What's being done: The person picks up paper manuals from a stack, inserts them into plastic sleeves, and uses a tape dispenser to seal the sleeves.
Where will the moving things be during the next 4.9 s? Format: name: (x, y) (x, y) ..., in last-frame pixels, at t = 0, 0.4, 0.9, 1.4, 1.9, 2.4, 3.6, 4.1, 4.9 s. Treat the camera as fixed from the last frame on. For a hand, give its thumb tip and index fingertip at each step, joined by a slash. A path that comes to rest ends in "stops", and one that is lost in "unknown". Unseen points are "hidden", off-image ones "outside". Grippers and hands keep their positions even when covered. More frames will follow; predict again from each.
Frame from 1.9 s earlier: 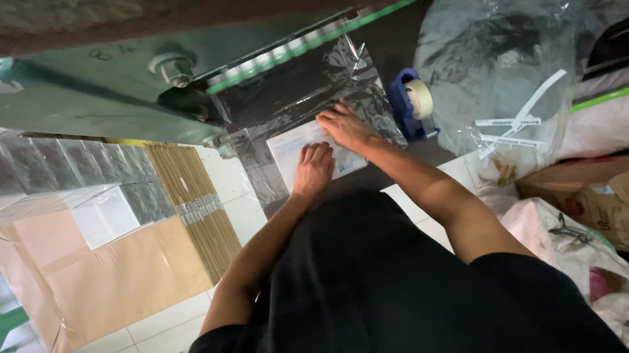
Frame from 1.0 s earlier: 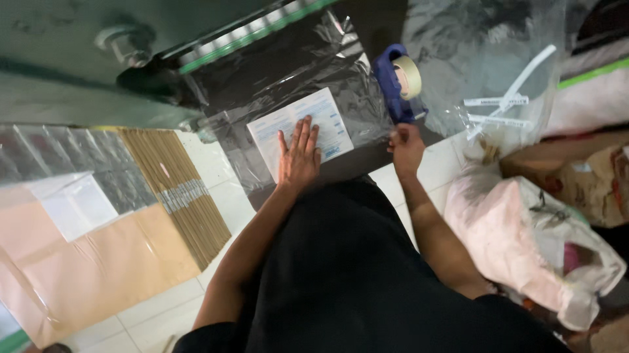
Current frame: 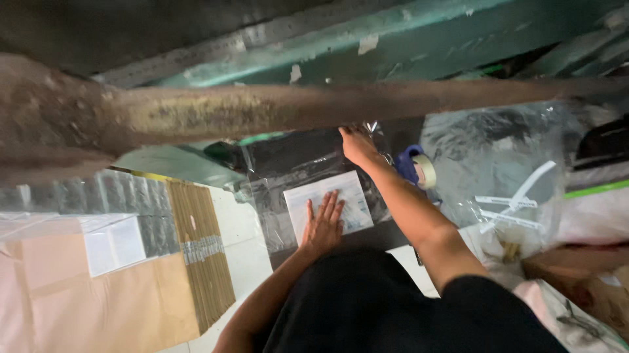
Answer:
clear plastic sleeve: (316, 180) (316, 191) (327, 205) (332, 206) (331, 204) (335, 203) stops
left hand: (341, 225)/(343, 201) (339, 225)/(343, 200) (340, 223)/(342, 198) (344, 221)/(341, 197) (337, 224)/(339, 210) (353, 239)/(346, 218) (349, 247)/(344, 220) (355, 248)/(349, 217) (360, 259)/(360, 224)
right hand: (343, 141)/(338, 132) (311, 120)/(311, 120) (346, 189)/(346, 190) (352, 210)/(353, 213) (351, 211)/(351, 212) (434, 196)/(437, 194) (366, 235)/(368, 224) (369, 240)/(387, 211) (436, 204)/(438, 196)

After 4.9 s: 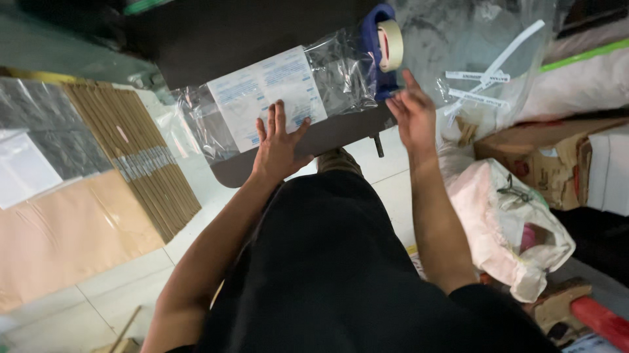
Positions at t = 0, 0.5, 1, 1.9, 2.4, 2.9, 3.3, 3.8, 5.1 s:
stack of white paper manuals: (266, 98) (266, 103) (262, 97) (276, 101) (268, 135) stops
clear plastic sleeve: (277, 96) (276, 102) (265, 98) (280, 99) (261, 120) (254, 121) (267, 129) (257, 124) (265, 123)
left hand: (312, 161)/(309, 120) (269, 148)/(264, 125) (246, 150)/(246, 122) (261, 67)/(256, 73) (244, 157)/(242, 138) (216, 93)/(198, 104) (195, 72)/(198, 86) (213, 85)/(196, 91) (225, 66)/(174, 55)
right hand: (400, 86)/(403, 76) (376, 127)/(380, 127) (262, 136)/(270, 102) (283, 152)/(277, 145) (274, 132)/(298, 115) (252, 127)/(243, 98) (229, 123)/(235, 100) (236, 60)/(232, 48) (254, 4)/outside

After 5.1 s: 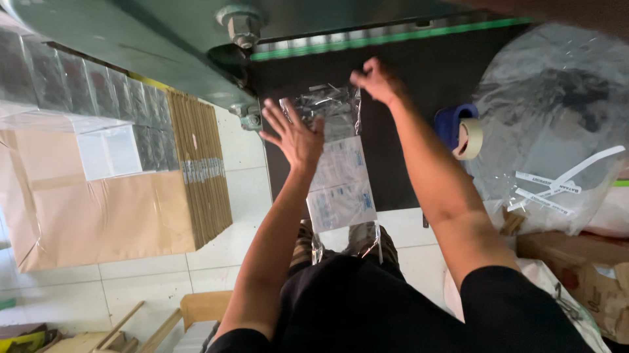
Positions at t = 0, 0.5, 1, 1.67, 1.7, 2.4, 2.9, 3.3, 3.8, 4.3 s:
clear plastic sleeve: (334, 170) (333, 172) (336, 178) (338, 175) (338, 175) (342, 175) (335, 180) (335, 181) (343, 196) (342, 193)
left hand: (322, 118)/(284, 100) (300, 120)/(277, 98) (314, 142)/(308, 146) (345, 131)/(333, 135) (342, 130)/(333, 134) (336, 132)/(332, 141) (316, 113)/(315, 98) (317, 99)/(315, 114) (325, 158)/(326, 141) (325, 165)/(326, 154)
right hand: (354, 72)/(361, 69) (326, 131)/(325, 115) (310, 141)/(320, 135) (343, 91)/(353, 89) (346, 90)/(355, 86) (363, 106)/(359, 108) (323, 135)/(324, 138) (319, 144)/(319, 142) (336, 148)/(330, 133) (338, 176)/(332, 168)

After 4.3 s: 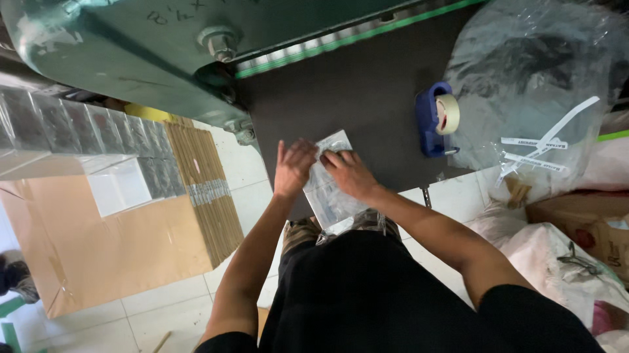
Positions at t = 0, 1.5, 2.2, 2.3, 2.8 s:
stack of white paper manuals: (334, 180) (337, 177) (319, 183) stops
left hand: (315, 162)/(315, 152) (333, 195)/(326, 160) (328, 200)/(325, 168) (326, 200)/(324, 170) (316, 187)/(303, 163)
right hand: (330, 170)/(322, 163) (440, 162)/(442, 163) (319, 158)/(331, 131) (318, 157)/(333, 129) (365, 177)/(383, 153)

